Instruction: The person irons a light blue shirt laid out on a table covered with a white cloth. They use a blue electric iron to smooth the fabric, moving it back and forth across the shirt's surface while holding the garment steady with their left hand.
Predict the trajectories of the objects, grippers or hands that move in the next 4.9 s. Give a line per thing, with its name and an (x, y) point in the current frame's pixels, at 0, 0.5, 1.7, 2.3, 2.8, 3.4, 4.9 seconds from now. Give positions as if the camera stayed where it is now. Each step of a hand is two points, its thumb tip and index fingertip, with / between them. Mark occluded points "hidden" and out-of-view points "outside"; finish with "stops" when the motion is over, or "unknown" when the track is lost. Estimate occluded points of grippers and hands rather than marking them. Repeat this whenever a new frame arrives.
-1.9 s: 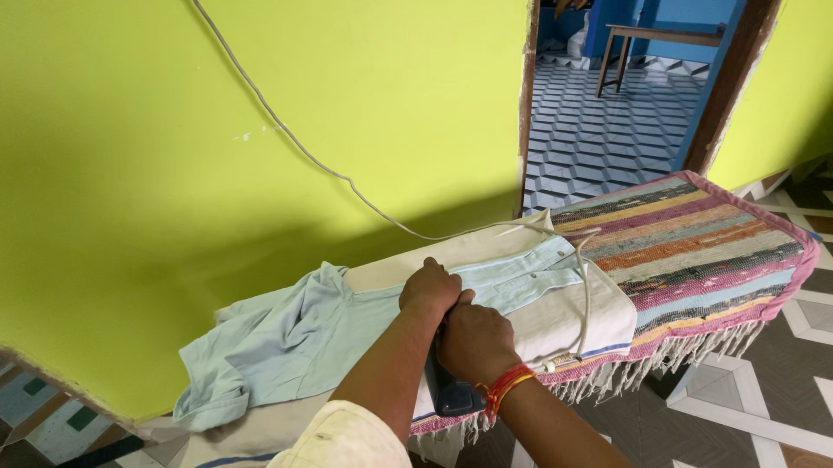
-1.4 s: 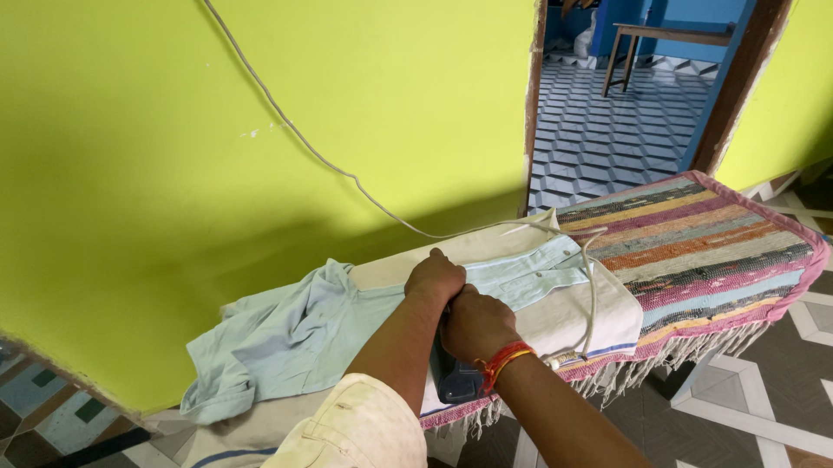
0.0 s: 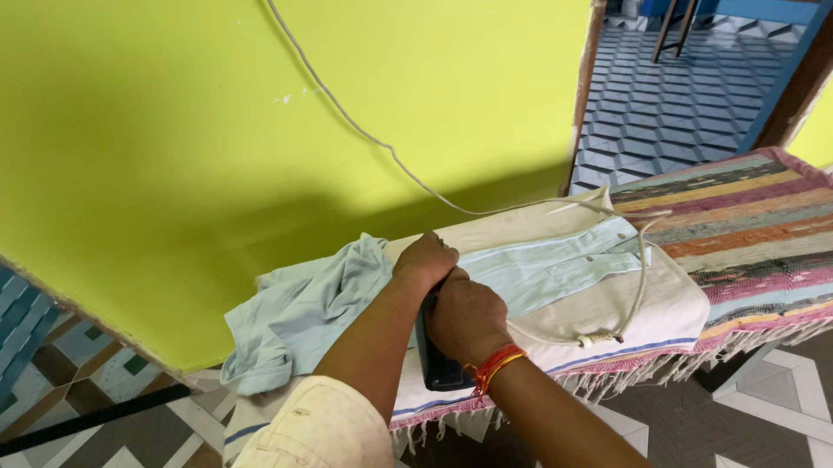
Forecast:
blue electric iron: (448, 333) (448, 326) (448, 304) (442, 310) (443, 323) (440, 328) (434, 334)
left hand: (450, 253)/(436, 244) (451, 246)/(436, 243) (406, 325)/(399, 304) (397, 334)/(383, 311) (388, 331)/(379, 311) (386, 333)/(377, 315) (386, 338)/(378, 326)
right hand: (431, 300)/(456, 294) (430, 295)/(457, 289) (426, 260)/(446, 235) (416, 265)/(435, 250) (420, 272)/(436, 264) (415, 278)/(431, 269) (413, 292)/(424, 278)

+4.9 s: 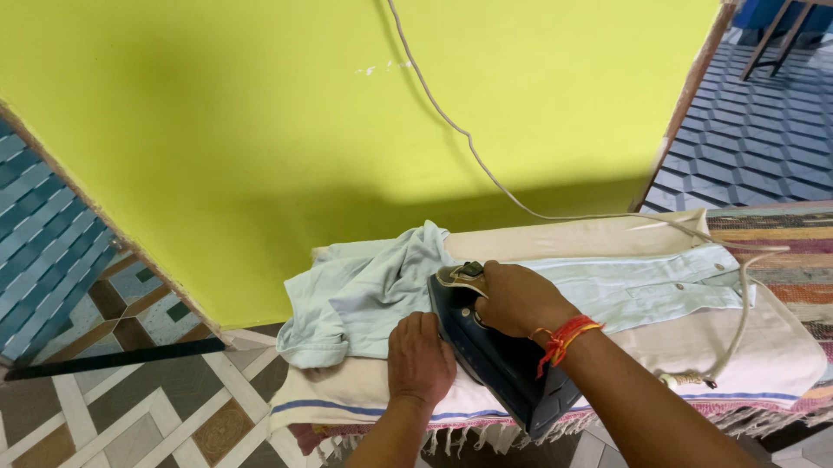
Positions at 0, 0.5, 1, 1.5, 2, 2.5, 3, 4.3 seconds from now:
blue electric iron: (501, 351) (504, 349) (551, 321) (548, 321) (586, 312) (595, 312) (553, 312) (597, 307)
left hand: (443, 343)/(436, 329) (440, 341)/(430, 312) (444, 342)/(440, 327) (441, 341)/(437, 318) (443, 342)/(439, 325) (440, 342)/(436, 326) (442, 341)/(437, 322) (443, 341)/(441, 330)
right hand: (484, 300)/(496, 287) (486, 307)/(495, 289) (543, 291)/(545, 279) (540, 294)/(543, 278) (581, 282)/(577, 269) (587, 286)/(590, 271) (542, 285)/(543, 270) (590, 269)/(592, 263)

